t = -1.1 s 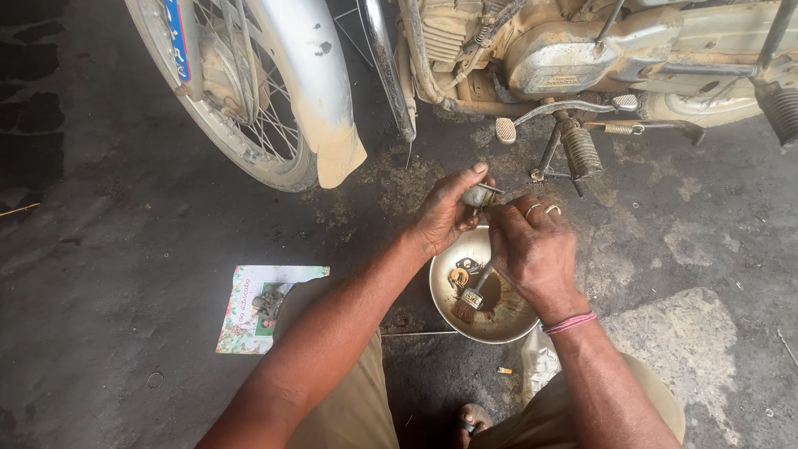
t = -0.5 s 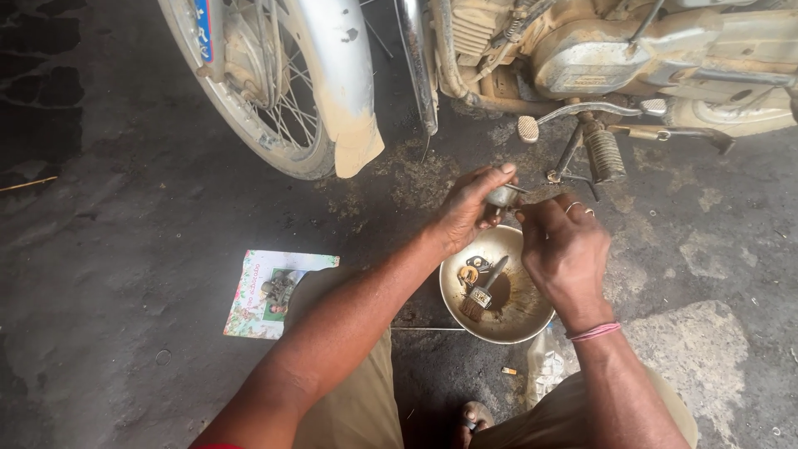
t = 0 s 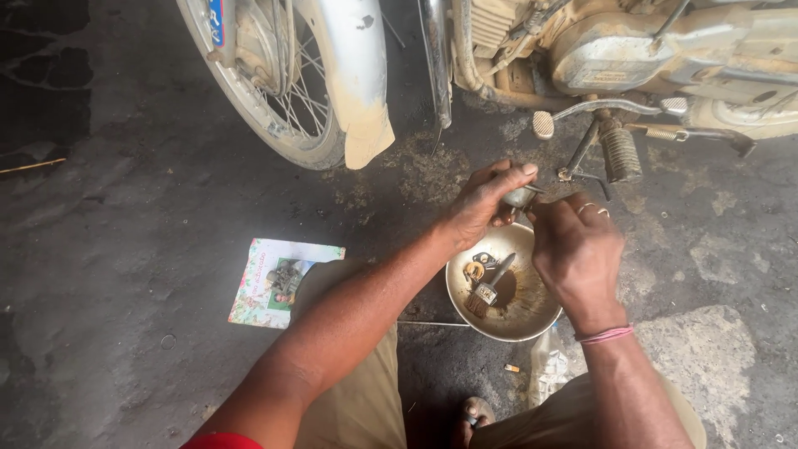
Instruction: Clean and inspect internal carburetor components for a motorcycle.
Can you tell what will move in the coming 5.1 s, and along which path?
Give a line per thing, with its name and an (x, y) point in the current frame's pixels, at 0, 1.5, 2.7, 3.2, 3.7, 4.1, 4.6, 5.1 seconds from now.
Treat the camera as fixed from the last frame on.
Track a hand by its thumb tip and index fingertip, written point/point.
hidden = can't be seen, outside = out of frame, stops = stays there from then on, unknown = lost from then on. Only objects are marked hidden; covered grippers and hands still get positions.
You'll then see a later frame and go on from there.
grey metal carburetor float bowl: (520, 197) (484, 169) (519, 197) (523, 191) (517, 175) (518, 156) (510, 169) (509, 169)
small thin scraping strip: (552, 195) hidden hidden hidden hidden (556, 172) (547, 178) (535, 182)
left hand: (525, 171)/(523, 187) (488, 141)/(500, 154) (529, 166)/(538, 181) (529, 163)/(537, 176) (519, 147)/(530, 158) (518, 124)/(535, 142) (500, 137)/(519, 148) (502, 137)/(523, 157)
right hand: (533, 212)/(535, 213) (517, 205)/(523, 180) (546, 205)/(547, 202) (544, 204)/(546, 204) (553, 181)/(560, 188) (563, 173)/(568, 173) (541, 189)/(547, 181) (531, 188)/(536, 191)

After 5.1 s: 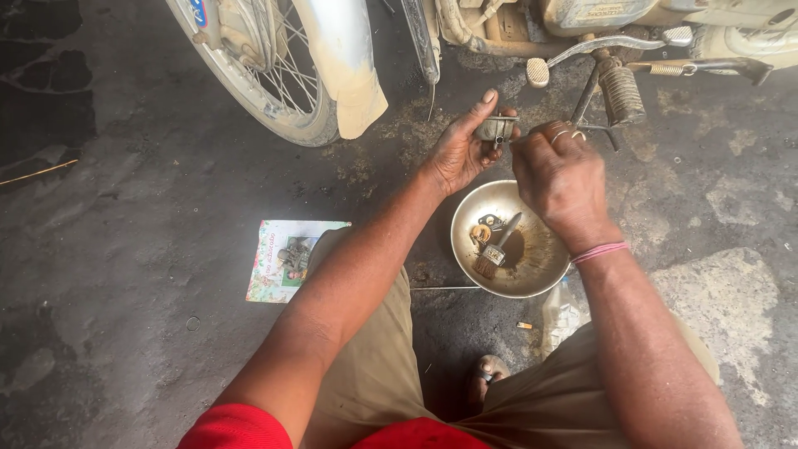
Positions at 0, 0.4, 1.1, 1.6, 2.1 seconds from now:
grey metal carburetor float bowl: (496, 128) (496, 128) (499, 126) (484, 117) (491, 120)
left hand: (486, 95)/(511, 115) (488, 96)/(511, 115) (486, 96)/(513, 106) (471, 85)/(499, 96) (481, 90)/(506, 100)

